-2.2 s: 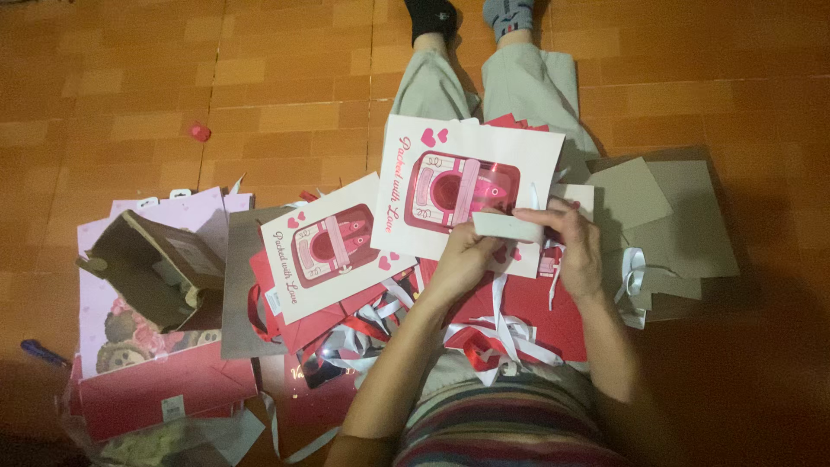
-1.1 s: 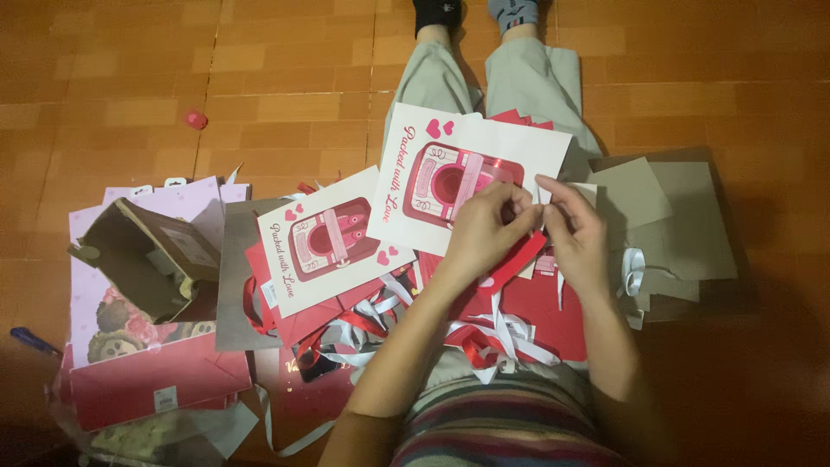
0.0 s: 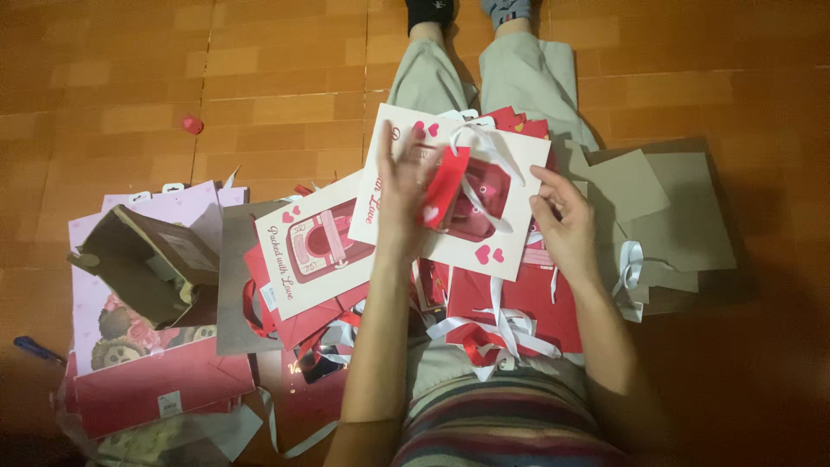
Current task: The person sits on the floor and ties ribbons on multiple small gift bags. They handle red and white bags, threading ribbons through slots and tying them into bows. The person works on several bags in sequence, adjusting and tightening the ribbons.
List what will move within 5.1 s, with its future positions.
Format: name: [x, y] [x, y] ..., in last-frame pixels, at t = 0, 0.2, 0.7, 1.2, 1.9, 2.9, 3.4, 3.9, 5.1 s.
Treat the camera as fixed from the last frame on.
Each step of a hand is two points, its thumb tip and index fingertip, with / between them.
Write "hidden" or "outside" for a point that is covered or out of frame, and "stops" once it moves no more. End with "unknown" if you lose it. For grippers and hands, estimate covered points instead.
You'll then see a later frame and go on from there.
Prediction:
red gift tag with a heart: [444, 188] [450, 169] [452, 176] stops
left hand: [422, 166]/[385, 123] [464, 193]/[461, 157] [506, 220]/[495, 213] [498, 209]/[495, 200] [504, 209]/[499, 196] [503, 207]/[499, 197] [499, 200]/[499, 193] [496, 199]/[490, 165] [488, 161]/[490, 149]
right hand: [531, 200]/[532, 171] [531, 200]/[532, 171] [530, 201]/[541, 166] [518, 212]/[519, 200] [521, 208]/[528, 201] [527, 206]/[531, 200] [521, 206]/[522, 199] [528, 197]/[521, 182] [513, 162]/[519, 133]

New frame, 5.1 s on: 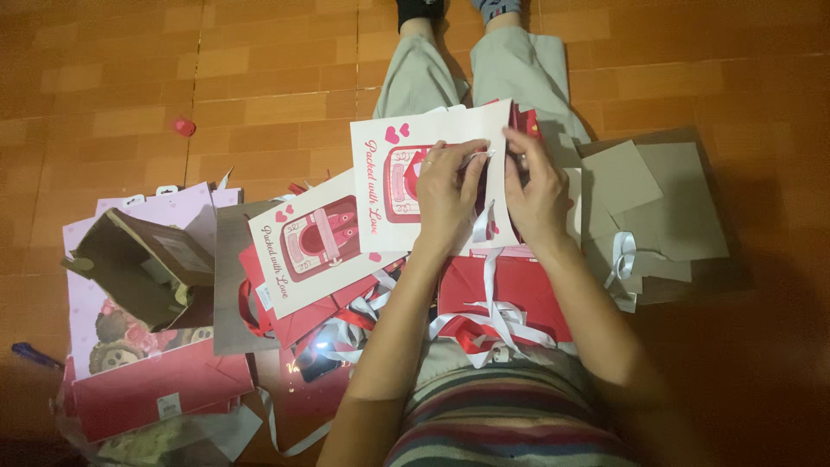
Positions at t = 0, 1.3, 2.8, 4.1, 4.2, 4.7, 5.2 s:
white Packed with Love gift bag: [432, 179] [432, 182] [437, 181] [437, 182] [444, 182] [534, 90] [338, 196]
white satin ribbon: [482, 214] [486, 214] [486, 212] [493, 180] [466, 150] [523, 243] [533, 179]
left hand: [482, 157]/[483, 145] [483, 162]/[483, 157] [465, 156]/[465, 159] [528, 254]/[504, 233] [507, 216]/[488, 181] [508, 222]/[503, 193] [522, 231]/[515, 193]
right hand: [507, 158]/[512, 129] [510, 161]/[513, 158] [504, 159]/[504, 154] [519, 156]/[514, 155] [526, 154]/[521, 153] [630, 130]/[637, 121] [428, 167]/[431, 129]

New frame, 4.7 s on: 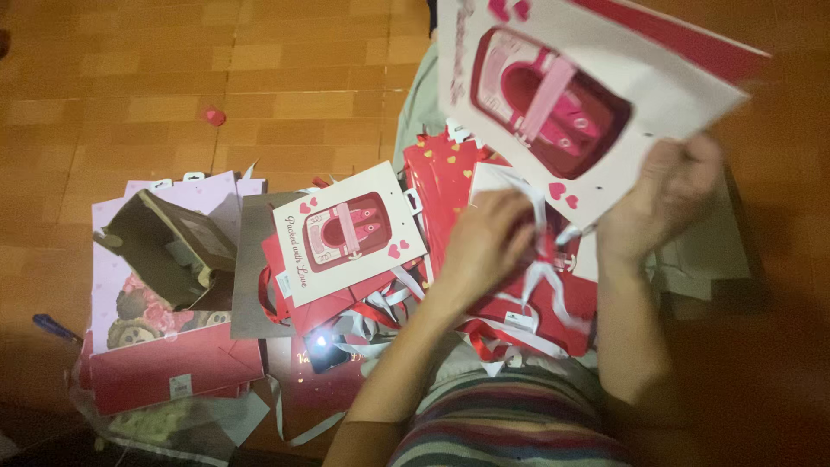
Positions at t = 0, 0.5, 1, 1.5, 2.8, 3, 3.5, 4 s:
white Packed with Love gift bag: [568, 104] [364, 193] [331, 281] stops
red gift tag with a heart: [448, 173] [448, 173] [448, 173] [448, 173] [547, 258] [535, 224] [515, 217] [532, 233]
white satin ribbon: hidden [586, 212] [548, 197] [555, 199] [521, 209] [536, 201] [475, 195] [435, 199]
white satin ribbon: [545, 253] [557, 192] [536, 228] [540, 191] stops
left hand: [532, 231]/[529, 202] [543, 241]/[539, 203] [534, 232]/[531, 203] [490, 214]/[483, 176] [542, 262]/[531, 242] [528, 226]/[523, 210] [487, 216]/[482, 211] [465, 207]/[466, 200]
right hand: [663, 149]/[669, 141] [459, 171]/[464, 135] [557, 153]/[552, 141] [540, 245]/[577, 186] [563, 217]/[564, 208] [564, 216]/[571, 197] [533, 234]/[534, 200] [559, 259]/[561, 234]

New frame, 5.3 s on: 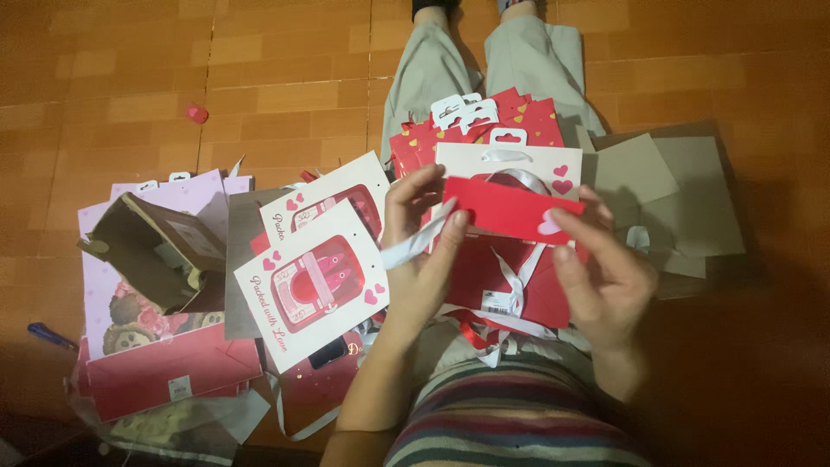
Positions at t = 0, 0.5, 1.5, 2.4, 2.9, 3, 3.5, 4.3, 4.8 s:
red gift tag with a heart: [511, 211] [505, 223] [528, 198] [503, 217] stops
white satin ribbon: [415, 241] [391, 253] [435, 187] [450, 199] [494, 183] [486, 181] [489, 185] [485, 184] [482, 189]
left hand: [463, 215]/[435, 176] [441, 221]/[441, 205] [472, 200]/[474, 186] [492, 210]/[498, 187] [484, 195]/[497, 183] [490, 201]/[498, 187] [487, 200]/[489, 189] [484, 203]/[488, 197] [484, 206]/[489, 202]
right hand: [563, 249]/[563, 216] [552, 239]/[540, 223] [565, 210]/[562, 190] [494, 200]/[511, 189] [505, 195]/[517, 199] [504, 194]/[517, 198] [504, 195]/[517, 197] [505, 192]/[516, 195] [506, 200]/[518, 202]

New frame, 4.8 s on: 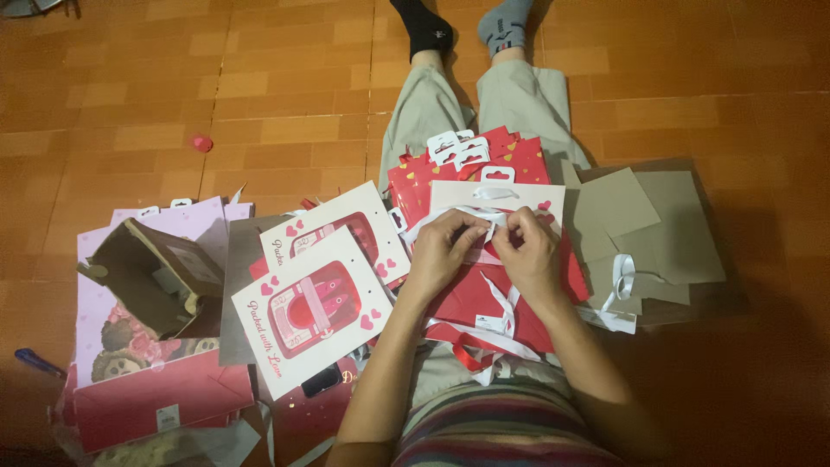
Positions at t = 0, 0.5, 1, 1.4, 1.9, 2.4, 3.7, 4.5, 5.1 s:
red gift tag with a heart: [493, 244] [491, 244] [492, 242] [494, 243] [500, 245] [493, 230] [496, 231] [493, 230] [481, 229]
white satin ribbon: [477, 215] [474, 207] [485, 213] [475, 199] [490, 208] [464, 241] [664, 178] [597, 207] [597, 207]
white satin ribbon: [537, 257] [537, 257] [537, 257] [537, 257] [537, 257] [537, 257] [537, 257] [527, 254] [609, 238]
left hand: [479, 231]/[484, 227] [479, 229]/[482, 223] [477, 230]/[484, 225] [482, 232]/[469, 193] [474, 229]/[447, 175] [463, 220]/[458, 189] [467, 218]/[474, 201] [461, 215]/[461, 195] [446, 212]/[442, 190]
right hand: [500, 226]/[511, 228] [492, 226]/[501, 223] [502, 226]/[511, 222] [514, 224]/[520, 225] [570, 215]/[568, 202] [529, 318]/[512, 292] [675, 221]/[676, 215] [517, 287]/[526, 261] [655, 249]/[660, 242]

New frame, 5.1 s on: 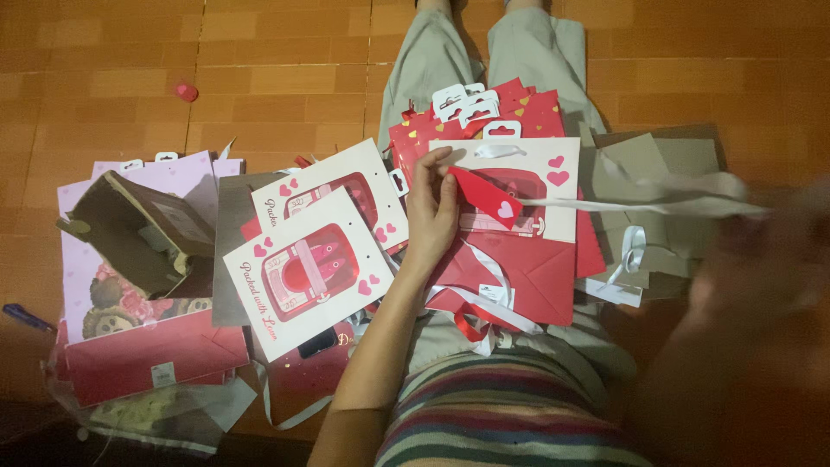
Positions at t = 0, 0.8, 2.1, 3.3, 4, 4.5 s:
red gift tag with a heart: [486, 195] [496, 212] [503, 213] [508, 217] [465, 199] [465, 199]
white satin ribbon: [635, 205] [627, 212] [633, 243] [618, 224] [644, 229] [644, 229]
large gray-brown board: [480, 228] [480, 228] [480, 228] [480, 228] [504, 220] [484, 215]
left hand: [450, 175]/[446, 151] [477, 186]/[481, 168] [624, 282]/[616, 259] [503, 184]/[518, 168] [256, 211]/[230, 204] [204, 221]/[190, 211]
right hand: [671, 220]/[676, 212] [712, 171]/[701, 173] [625, 171]/[627, 153] [666, 220]/[667, 214] [732, 179]/[744, 186] [743, 183]/[745, 185]

